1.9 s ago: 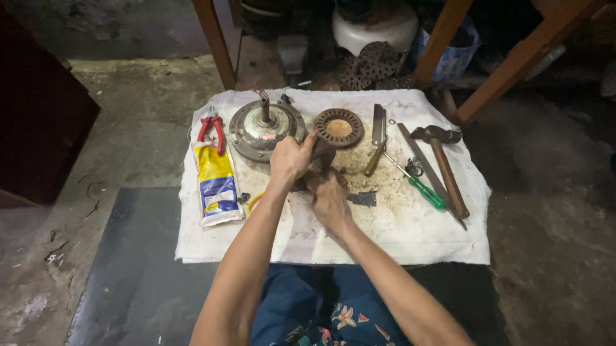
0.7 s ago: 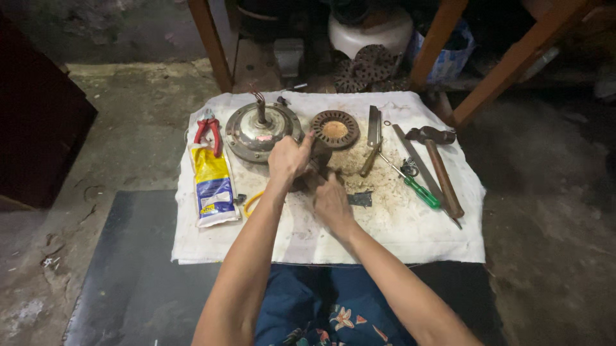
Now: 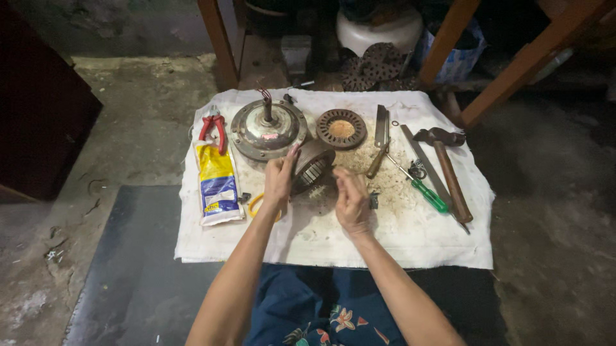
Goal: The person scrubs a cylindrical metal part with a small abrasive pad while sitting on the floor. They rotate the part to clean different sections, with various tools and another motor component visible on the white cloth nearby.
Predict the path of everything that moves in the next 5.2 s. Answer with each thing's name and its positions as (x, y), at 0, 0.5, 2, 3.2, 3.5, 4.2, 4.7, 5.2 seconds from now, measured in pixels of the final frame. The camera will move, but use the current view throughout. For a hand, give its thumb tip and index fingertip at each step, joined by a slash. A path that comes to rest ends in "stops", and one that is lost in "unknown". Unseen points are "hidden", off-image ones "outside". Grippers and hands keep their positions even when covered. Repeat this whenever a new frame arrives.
small dark abrasive pad: (332, 173) (331, 177) (319, 180) (325, 181) stops
left hand: (292, 151)/(295, 171) (321, 134)/(301, 153) (318, 133)/(299, 153) (319, 134)/(309, 144) stops
right hand: (340, 180)/(335, 172) (337, 182)/(333, 176) (320, 194)/(315, 186) (324, 183)/(325, 174) (323, 181)/(325, 176) (323, 189)/(329, 176) (324, 177)/(327, 172) (321, 184)/(322, 174)

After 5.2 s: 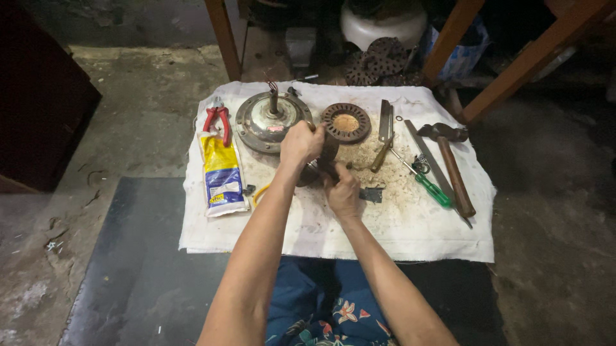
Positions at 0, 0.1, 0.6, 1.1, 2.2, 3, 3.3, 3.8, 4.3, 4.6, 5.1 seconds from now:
right hand: (326, 176)/(328, 166) (327, 175)/(325, 167) (323, 174)/(328, 167) (321, 176)/(326, 166) (325, 172)/(332, 163) (327, 179)/(330, 166) (330, 176)/(331, 164) (327, 177)/(331, 166) (320, 182)/(333, 154) (323, 175)/(326, 171) (317, 179)/(317, 168)

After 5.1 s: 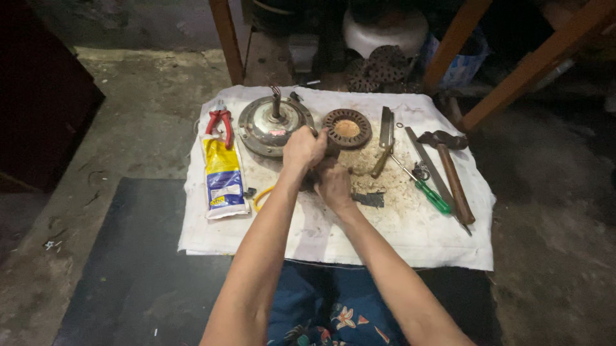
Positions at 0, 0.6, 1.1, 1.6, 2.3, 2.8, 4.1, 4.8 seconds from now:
right hand: (318, 183)/(318, 173) (322, 182)/(319, 177) (319, 179)/(315, 169) (319, 180)/(316, 172) (331, 172)/(332, 165) (327, 173)/(329, 161) stops

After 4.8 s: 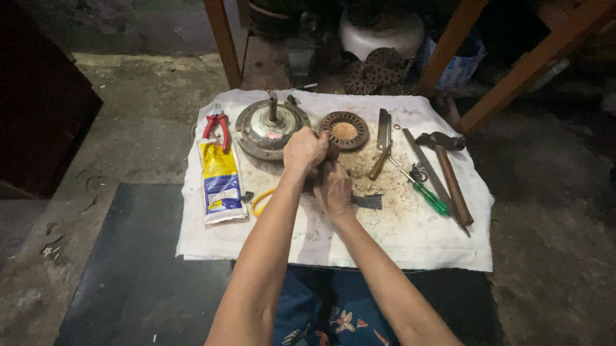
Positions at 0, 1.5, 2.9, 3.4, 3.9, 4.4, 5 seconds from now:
left hand: (327, 132)/(310, 139) (326, 130)/(311, 137) (339, 135)/(310, 143) stops
right hand: (321, 176)/(323, 167) (343, 181)/(341, 170) (327, 180)/(334, 173) (338, 178)/(340, 167) (335, 175)/(347, 175) (326, 173)/(333, 166) (340, 185)/(344, 168)

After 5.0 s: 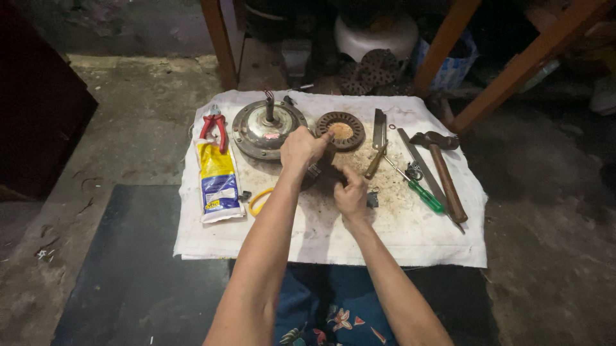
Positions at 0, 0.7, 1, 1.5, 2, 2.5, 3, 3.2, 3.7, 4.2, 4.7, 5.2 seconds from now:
small dark abrasive pad: (337, 176) (324, 170) hidden hidden hidden hidden hidden hidden hidden (358, 167) (348, 173) (347, 175)
left hand: (334, 133)/(309, 142) (334, 132)/(309, 139) (334, 132)/(309, 140) (332, 133)/(307, 139) (332, 133)/(308, 138) (332, 134)/(309, 137) (333, 134)/(311, 137) (333, 135)/(310, 140) (331, 135)/(310, 134) (330, 133)/(309, 147) (312, 175)/(279, 144) (310, 182)/(283, 150)
right hand: (338, 183)/(341, 167) (326, 176)/(323, 165) (323, 174)/(315, 164) (314, 174)/(312, 163) (320, 178)/(314, 170) (316, 171)/(311, 164) (316, 173)/(315, 172) (319, 178)/(313, 170) (320, 177)/(315, 171) (355, 171)/(362, 167) (346, 178)/(360, 157) (341, 179)/(349, 172)

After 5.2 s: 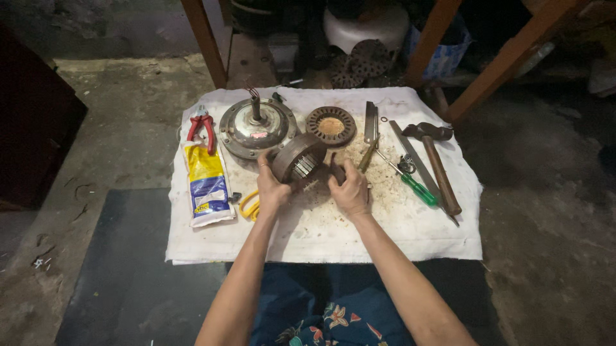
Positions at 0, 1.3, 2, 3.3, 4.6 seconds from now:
small dark abrasive pad: (338, 171) (335, 172) hidden (318, 173) (325, 169)
left hand: (300, 180)/(271, 149) (300, 193)/(273, 185) (355, 204)/(347, 176) (319, 161)/(293, 109) (310, 129)/(298, 129)
right hand: (332, 175)/(340, 168) (333, 173)/(336, 168) (315, 191)/(307, 174) (319, 182)/(322, 157) (331, 173)/(328, 162)

